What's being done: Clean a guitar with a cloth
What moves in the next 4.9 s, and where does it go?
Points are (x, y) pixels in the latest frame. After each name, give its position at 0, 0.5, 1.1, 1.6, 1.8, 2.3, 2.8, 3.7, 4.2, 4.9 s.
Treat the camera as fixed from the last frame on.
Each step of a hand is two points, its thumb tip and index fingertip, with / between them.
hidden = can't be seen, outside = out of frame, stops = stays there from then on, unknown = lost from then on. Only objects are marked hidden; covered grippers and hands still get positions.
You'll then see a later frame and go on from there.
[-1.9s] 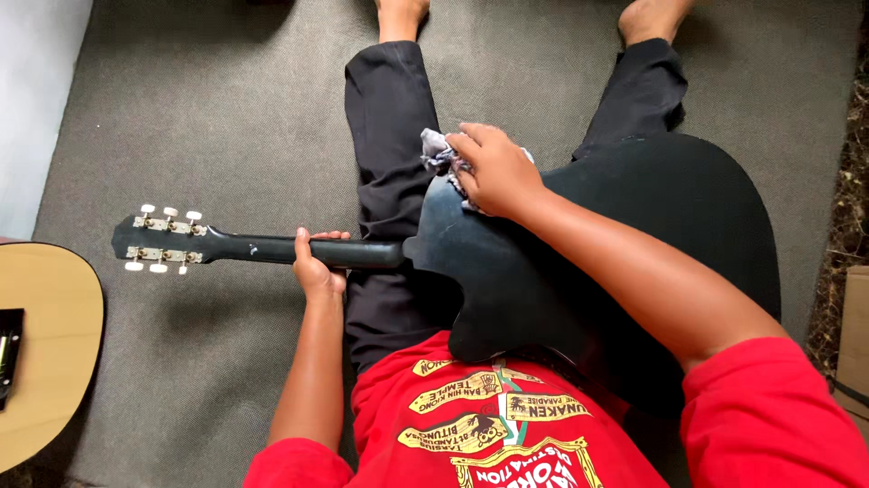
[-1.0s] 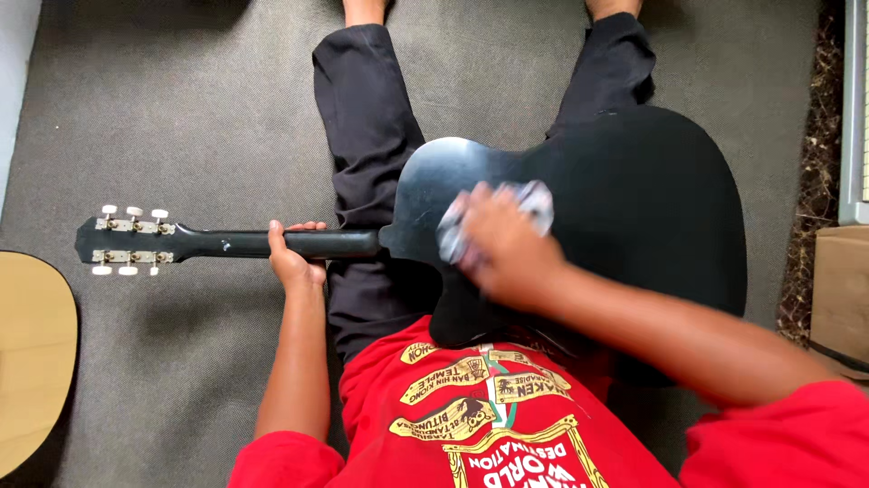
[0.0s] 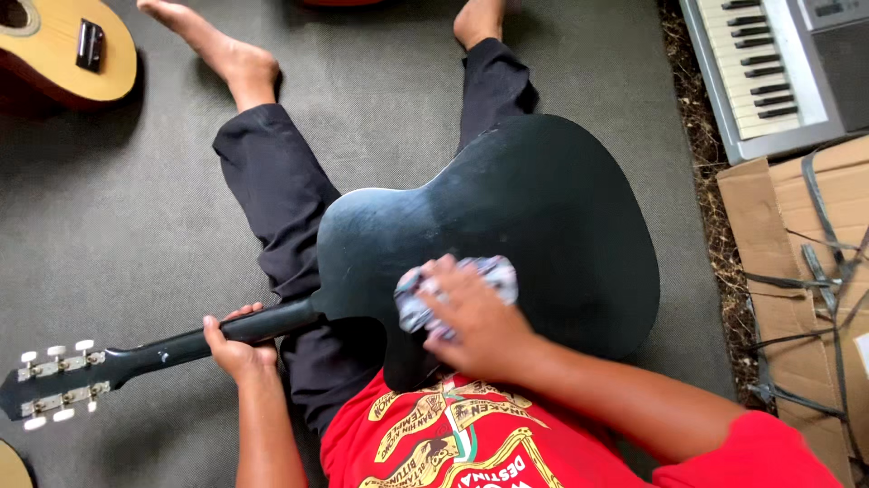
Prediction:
black acoustic guitar: (462, 258) (461, 255) (460, 257) (460, 255) (459, 257) (455, 256) (453, 260) (436, 271) (445, 270) (447, 270)
patterned purple-white cloth: (455, 291) (469, 265) (591, 270) (473, 300) (610, 292) (421, 315) (602, 265) (507, 304) (625, 217) (630, 275)
left hand: (207, 317)/(236, 316) (209, 320)/(239, 316) (207, 317)/(238, 315) (205, 315)/(235, 314) (204, 316)/(235, 316) (202, 315)/(233, 315) (198, 315)/(228, 314) (197, 325)/(228, 322) (240, 310)/(208, 312) (227, 326)/(214, 311)
right hand: (425, 346)/(419, 297) (433, 306)/(438, 255) (547, 288)/(567, 245) (439, 349)/(435, 302) (568, 313)/(587, 269) (398, 371)/(379, 321) (553, 273)/(578, 232) (480, 346)/(473, 284) (609, 227)/(619, 188) (599, 297)/(612, 255)

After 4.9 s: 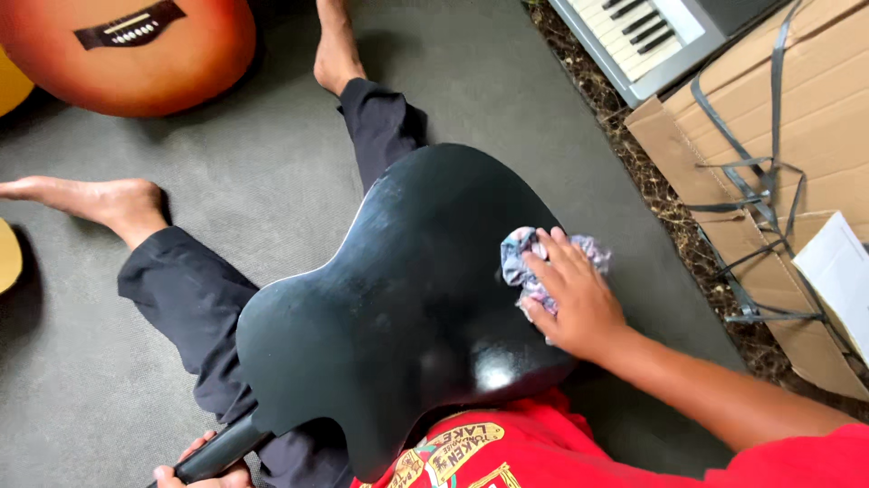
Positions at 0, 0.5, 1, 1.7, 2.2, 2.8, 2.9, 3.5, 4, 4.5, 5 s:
black acoustic guitar: (391, 314) (394, 306) (397, 305) (406, 300) (404, 303) stops
patterned purple-white cloth: (549, 268) (533, 252) (521, 217) (497, 182) (446, 298) (417, 342) (426, 285) (415, 328) (423, 272) (446, 181) (432, 267)
left hand: (174, 475)/(157, 464) (160, 473)/(197, 445) (165, 466)/(197, 445) (174, 459)/(202, 443) (172, 458)/(200, 442) (166, 464)/(195, 448) stops
right hand: (529, 300)/(525, 255) (501, 284)/(497, 238) (496, 251)/(486, 206) (473, 213)/(465, 170) (442, 353)/(406, 316) (423, 403)/(383, 367) (422, 341)/(383, 302) (420, 388)/(376, 351) (413, 328)/(382, 282) (423, 222)/(408, 176) (430, 323)/(394, 276)

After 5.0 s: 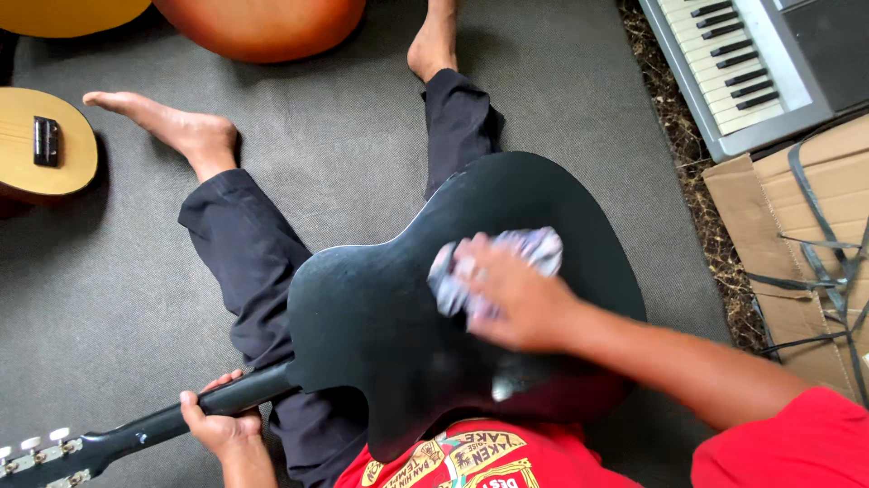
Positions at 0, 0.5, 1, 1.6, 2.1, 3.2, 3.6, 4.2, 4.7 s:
patterned purple-white cloth: (492, 271) (457, 305) (505, 211) (491, 211) (530, 172) (432, 328) (522, 182) (511, 184) (390, 284)
right hand: (475, 325)/(453, 271) (443, 362)/(418, 316) (472, 255)/(470, 199) (460, 257)/(446, 201) (492, 198)/(499, 151) (424, 394)/(392, 347) (480, 215)/(489, 164) (474, 217)/(477, 169) (375, 343)/(349, 296)

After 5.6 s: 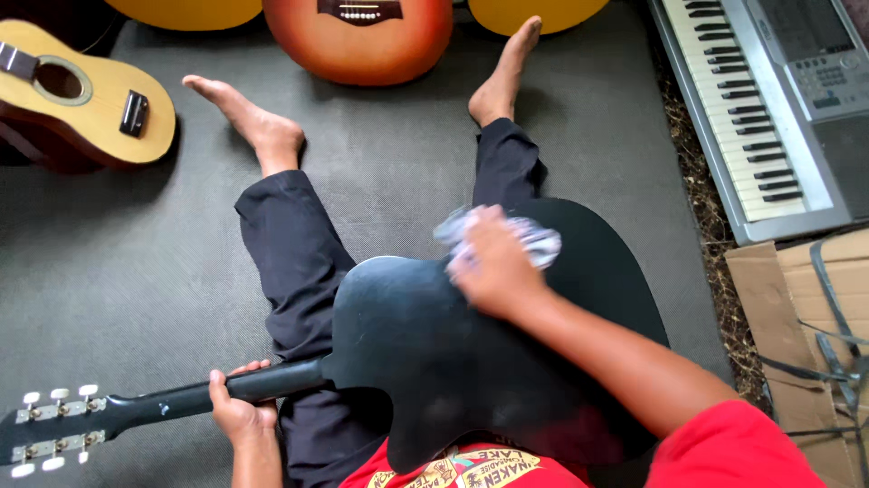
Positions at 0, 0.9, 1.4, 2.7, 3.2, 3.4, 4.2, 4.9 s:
patterned purple-white cloth: (497, 243) (582, 218) (447, 301) (517, 233) (406, 319) (532, 248) (483, 292) (412, 359)
right hand: (458, 264)/(464, 228) (543, 217)/(564, 189) (423, 351)/(413, 302) (475, 262)/(486, 226) (391, 391)/(378, 337) (497, 291)/(504, 246) (464, 352)/(459, 294) (404, 430)/(386, 376)

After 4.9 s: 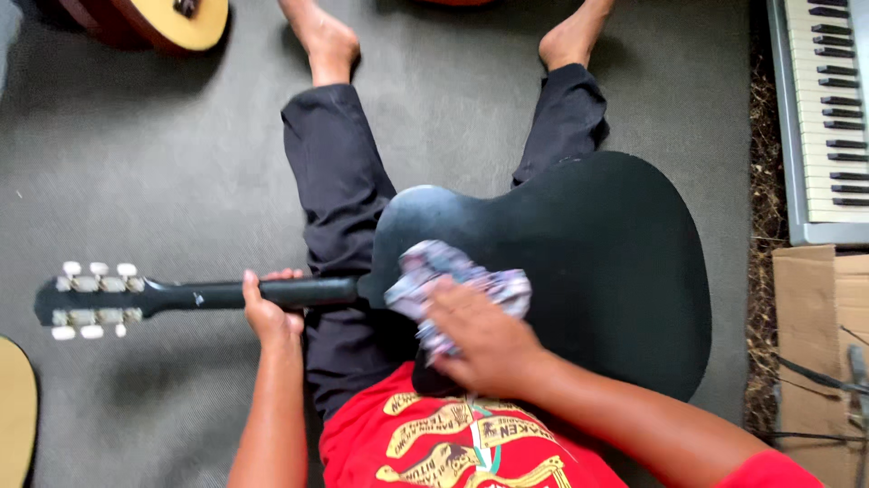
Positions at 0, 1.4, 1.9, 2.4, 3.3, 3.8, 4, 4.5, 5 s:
black acoustic guitar: (513, 285) (514, 283) (503, 281) (502, 278) (480, 269) (480, 271) (490, 273) (481, 272) (493, 277)
patterned purple-white cloth: (454, 296) (575, 288) (549, 314) (687, 250) (693, 312) (634, 353) (689, 282) (607, 340) (613, 321)
left hand: (247, 276)/(275, 279) (248, 274)/(275, 279) (245, 274)/(273, 277) (241, 271)/(271, 276) (251, 273)/(275, 277) (256, 268)/(277, 274) stops
right hand: (436, 360)/(426, 307) (529, 345)/(543, 285) (506, 370)/(519, 314) (639, 272)/(671, 234) (631, 335)/(668, 290) (580, 397)/(606, 345) (635, 303)/(662, 257) (564, 390)/(579, 333) (566, 371)/(583, 310)

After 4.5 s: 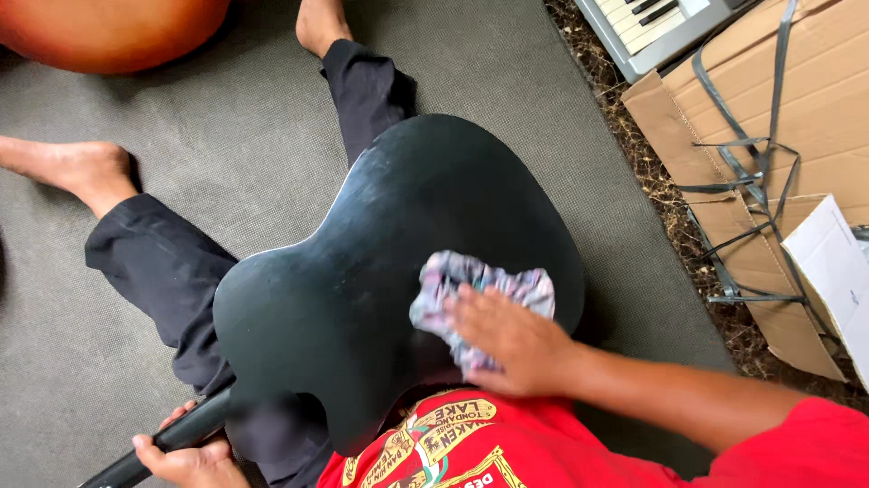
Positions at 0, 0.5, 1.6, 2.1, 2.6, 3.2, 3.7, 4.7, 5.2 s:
black acoustic guitar: (377, 287) (385, 288) hidden hidden (383, 289) (400, 288) (399, 286) stops
patterned purple-white cloth: (478, 306) (473, 287) (469, 182) (428, 284) (413, 244) (437, 143) (423, 234) (414, 163) (387, 268)
right hand: (467, 374)/(448, 318) (459, 356)/(439, 296) (451, 243)/(441, 186) (429, 358)/(403, 306) (409, 315)/(380, 253) (416, 200)/(408, 138) (410, 293)/(381, 243) (393, 209)/(371, 160) (396, 335)/(356, 290)

